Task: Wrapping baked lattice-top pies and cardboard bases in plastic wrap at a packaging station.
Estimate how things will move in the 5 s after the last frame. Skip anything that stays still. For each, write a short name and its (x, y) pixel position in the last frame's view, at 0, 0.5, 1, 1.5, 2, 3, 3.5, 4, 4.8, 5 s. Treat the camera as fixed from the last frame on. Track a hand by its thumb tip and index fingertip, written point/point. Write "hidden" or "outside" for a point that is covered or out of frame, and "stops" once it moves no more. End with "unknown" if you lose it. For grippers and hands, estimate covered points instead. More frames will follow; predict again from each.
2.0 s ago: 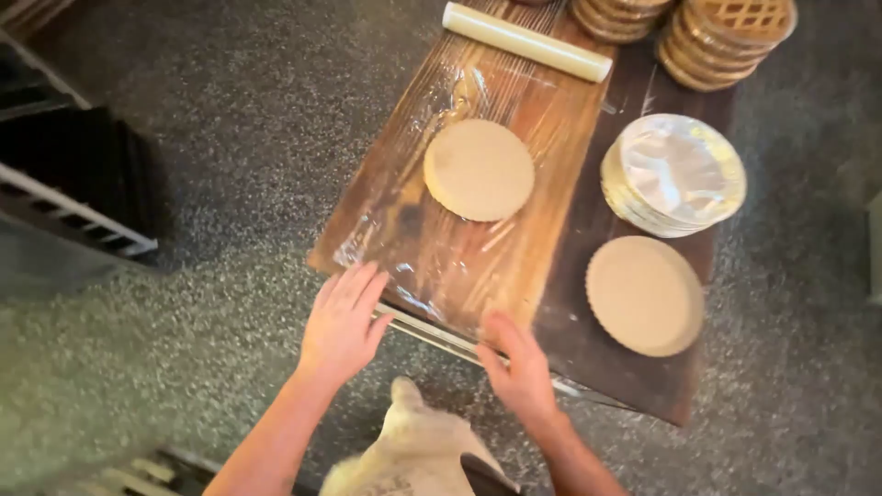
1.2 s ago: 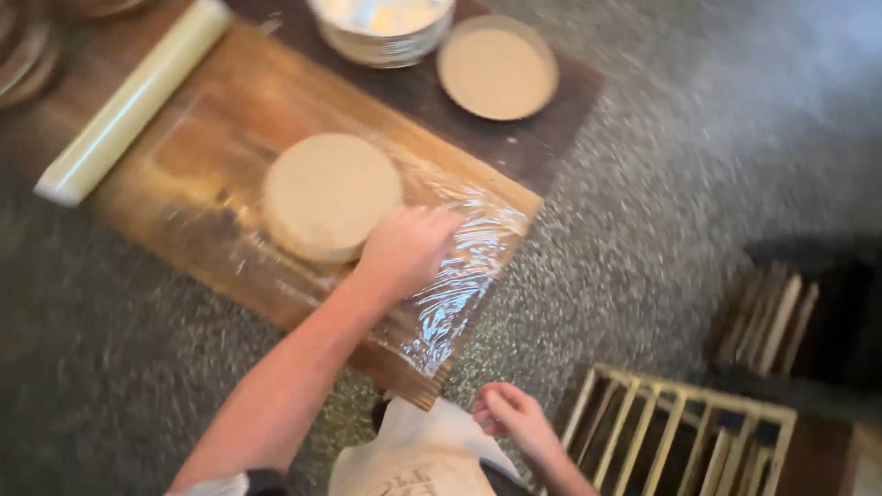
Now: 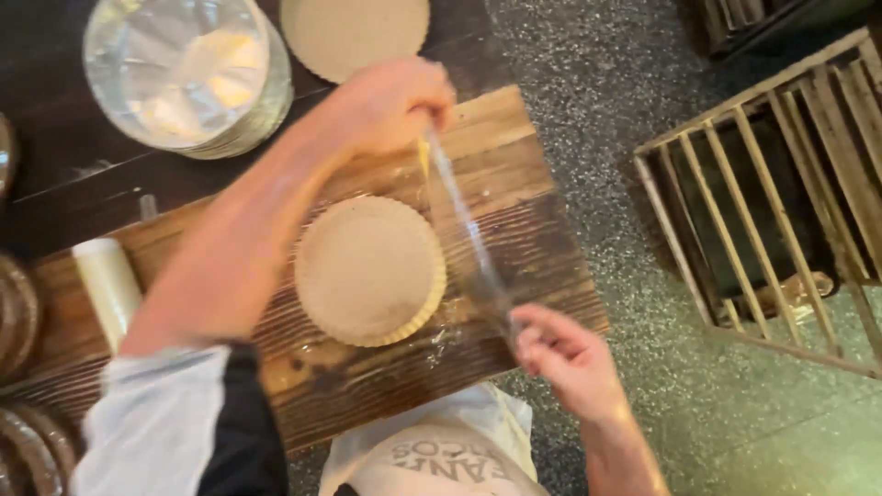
roll of plastic wrap: (113, 303) (113, 303) (113, 303) (93, 372) (89, 387) (89, 375) (90, 376) (62, 366) stops
sheet of plastic wrap: (448, 234) (362, 282) (353, 274) (308, 290) (308, 290) (308, 290) (308, 290) (308, 290) (308, 290) (290, 305)
razor blade: (147, 207) (147, 207) (147, 207) (147, 207) (135, 198) (153, 225) (163, 239) (146, 216) stops
left hand: (424, 115)/(439, 130) (305, 207)/(306, 211) (349, 215)/(368, 178) (152, 311)/(96, 278) (126, 349)/(61, 306) (107, 343)/(55, 301) (104, 346)/(49, 301) (85, 356)/(10, 304) (139, 291)/(146, 248) (102, 317)/(115, 250)
right hand: (524, 352)/(515, 316) (370, 389)/(368, 353) (363, 404)/(370, 365) (211, 308)/(206, 311) (132, 214)/(149, 207) (164, 265)/(183, 265) (158, 245)/(167, 247) (111, 257)/(115, 231) (160, 481)/(178, 462) (175, 439)/(191, 440)

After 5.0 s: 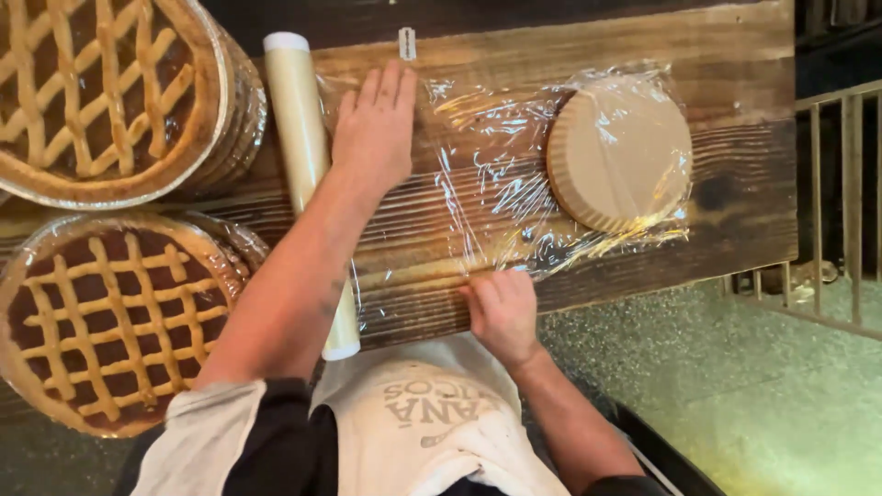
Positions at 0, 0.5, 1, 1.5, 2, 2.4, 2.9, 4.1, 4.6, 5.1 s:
sheet of plastic wrap: (537, 179) (573, 162) (592, 169) (598, 166) (604, 166) (605, 169) (614, 162) (617, 159) (619, 155) (624, 158)
left hand: (376, 144)/(410, 68) (476, 121)/(487, 127) (627, 79)/(608, 71) (652, 151)/(684, 106) (663, 150)/(683, 98) (622, 83)/(618, 55) (588, 113)/(569, 85) (660, 223)/(638, 131) (629, 208)/(629, 135) (623, 248)/(609, 249)
right hand: (464, 285)/(473, 289) (580, 280)/(593, 271) (675, 243)/(659, 226) (675, 67)/(676, 69) (654, 60)/(650, 61) (647, 113)/(652, 87) (644, 111)/(636, 81) (694, 218)/(695, 225) (662, 184)/(655, 192) (655, 161)/(650, 150)

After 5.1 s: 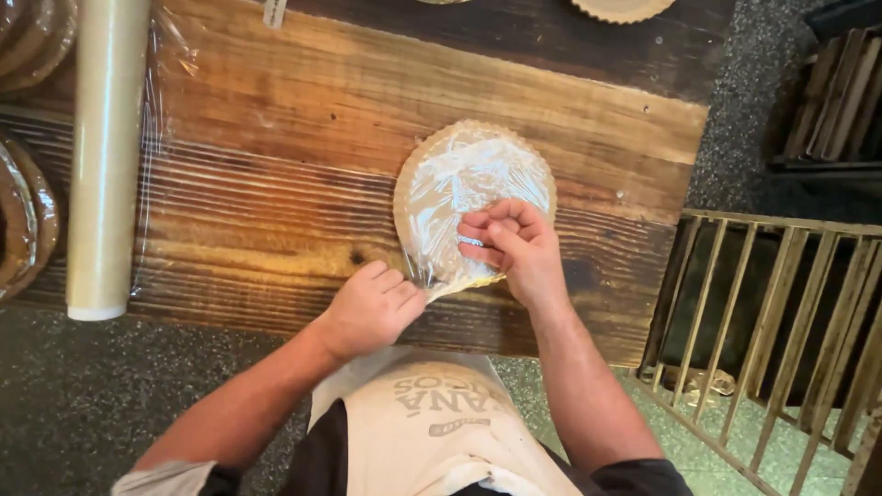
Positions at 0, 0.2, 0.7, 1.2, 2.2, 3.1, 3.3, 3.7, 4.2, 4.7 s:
roll of plastic wrap: (106, 152) (106, 152) (106, 152) (106, 152) (106, 152) (106, 152) (122, 156) (159, 174) (257, 189) (460, 212)
lattice pie with cardboard base: (474, 203) (474, 204) (478, 203) (472, 207) outside outside stops
sheet of plastic wrap: (469, 214) (471, 210) (478, 203) (472, 207) outside outside stops
sheet of plastic wrap: hidden hidden hidden hidden hidden hidden hidden (246, 178) (367, 190) (542, 221)
left hand: (424, 306)/(417, 302) (436, 316)/(438, 279) (478, 263)/(461, 212) (466, 194)/(434, 117) outside outside (164, 309)/(65, 276) (142, 313)/(109, 301) (346, 332)/(349, 330) (579, 350)/(583, 363)
right hand: (492, 227)/(493, 214) (484, 233)/(493, 229) (486, 251)/(496, 246) (438, 233)/(506, 177) (209, 133)/(202, 120) (145, 2)/outside outside (111, 47)/outside (362, 85)/(372, 97) (608, 130)/(612, 125)

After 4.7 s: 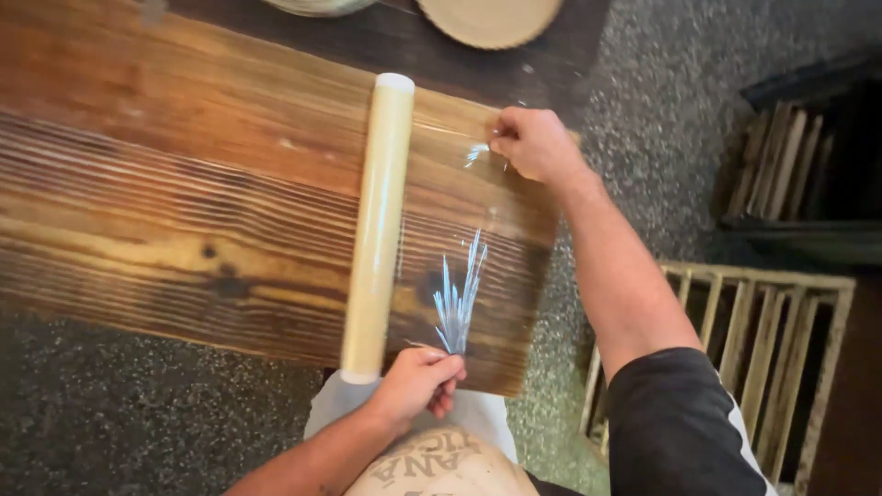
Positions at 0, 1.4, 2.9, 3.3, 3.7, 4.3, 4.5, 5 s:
roll of plastic wrap: (378, 229) (217, 219) stops
sheet of plastic wrap: (455, 241) (420, 250) (345, 228) stops
diamond lattice pie: outside outside outside outside (77, 77) (370, 247) stops
foil pie tin: outside outside outside outside (65, 113) outside outside outside
left hand: (459, 365)/(461, 379) (105, 231)/(82, 203) outside outside outside outside outside outside
right hand: (496, 145)/(500, 142) (590, 162)/(584, 146) (105, 55)/(103, 40) outside (200, 14)/(210, 23) (443, 44)/(429, 60) outside outside

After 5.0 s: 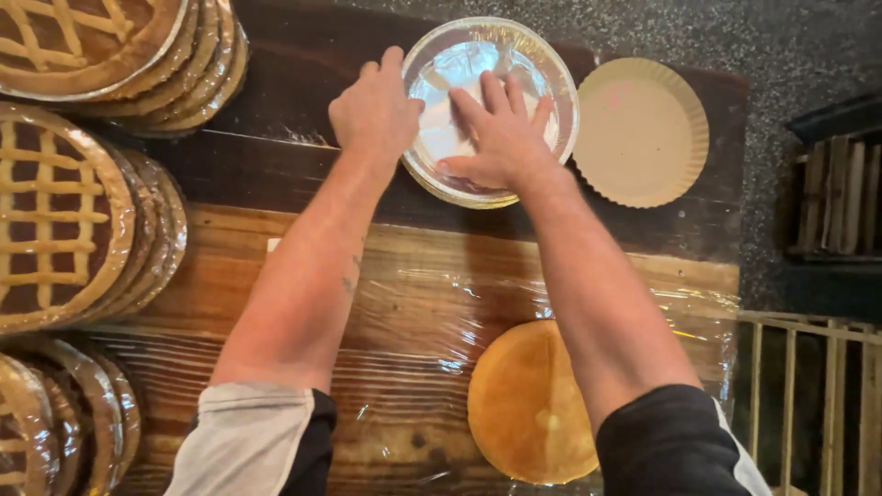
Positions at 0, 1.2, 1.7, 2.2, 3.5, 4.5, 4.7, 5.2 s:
roll of plastic wrap: (273, 248) (273, 248) (273, 248) (274, 398) (222, 381) (191, 373) (184, 352) (184, 352)
foil pie tin: (488, 107) (492, 131) stops
fluted cardboard base: (641, 132) (807, 208) (549, 405) stops
left hand: (422, 101)/(395, 63) (609, 396)/(530, 287) (520, 417)/(492, 354) (305, 373)/(276, 306) (253, 360)/(204, 287) (216, 370)/(168, 295) (238, 353)/(256, 299) (298, 299)/(324, 260)
right hand: (440, 167)/(452, 92) outside (610, 433)/(624, 418) (384, 304)/(403, 286) (339, 293)/(352, 302) (321, 292)/(335, 254) (334, 292)/(340, 252) (198, 433)/(221, 393)

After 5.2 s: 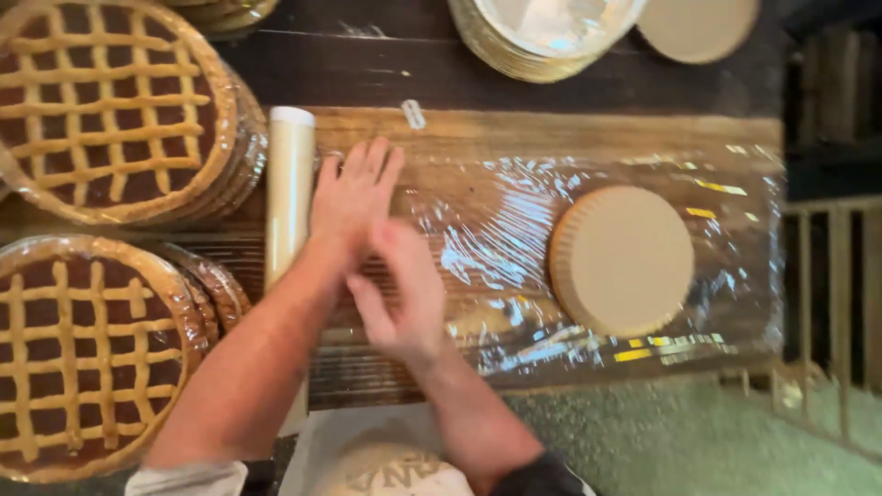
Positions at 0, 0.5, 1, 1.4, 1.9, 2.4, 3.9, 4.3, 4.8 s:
sheet of plastic wrap: (593, 262) (583, 266) (629, 277) (637, 259) (617, 261) (657, 261) (585, 283) stops
left hand: (382, 192)/(400, 152) (388, 226)/(422, 172) (551, 167)/(562, 169) (644, 173)/(619, 172) (765, 128)/(751, 126) (830, 134)/outside (614, 183)/(633, 169) (654, 172)/(615, 170) (639, 258)/(640, 249)
right hand: (350, 281)/(372, 235) (448, 361)/(446, 369) (646, 394)/(651, 391) (680, 362)/(668, 343) (822, 356)/(836, 357) outside/(864, 400) (668, 228)/(666, 212) (663, 227)/(664, 210) (662, 229)/(659, 199)

